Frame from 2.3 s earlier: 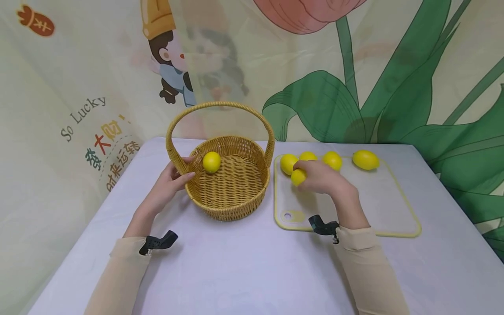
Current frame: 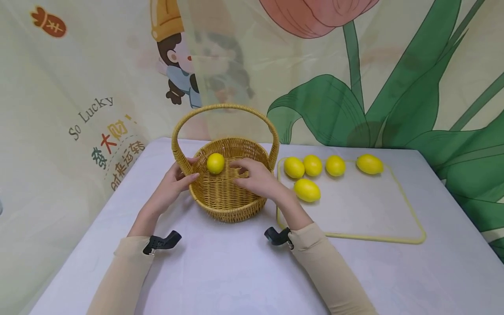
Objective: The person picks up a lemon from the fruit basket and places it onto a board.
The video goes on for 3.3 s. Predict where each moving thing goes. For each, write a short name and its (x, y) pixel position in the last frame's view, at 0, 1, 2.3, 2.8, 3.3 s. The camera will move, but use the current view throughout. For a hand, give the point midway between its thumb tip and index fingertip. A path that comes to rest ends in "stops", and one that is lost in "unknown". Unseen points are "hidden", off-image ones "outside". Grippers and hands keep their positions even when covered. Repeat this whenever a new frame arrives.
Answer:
yellow lemon: (216, 163) (214, 168) (247, 176) (286, 165) (328, 174)
right hand: (230, 174) (210, 171) (238, 176) (278, 167) (324, 175)

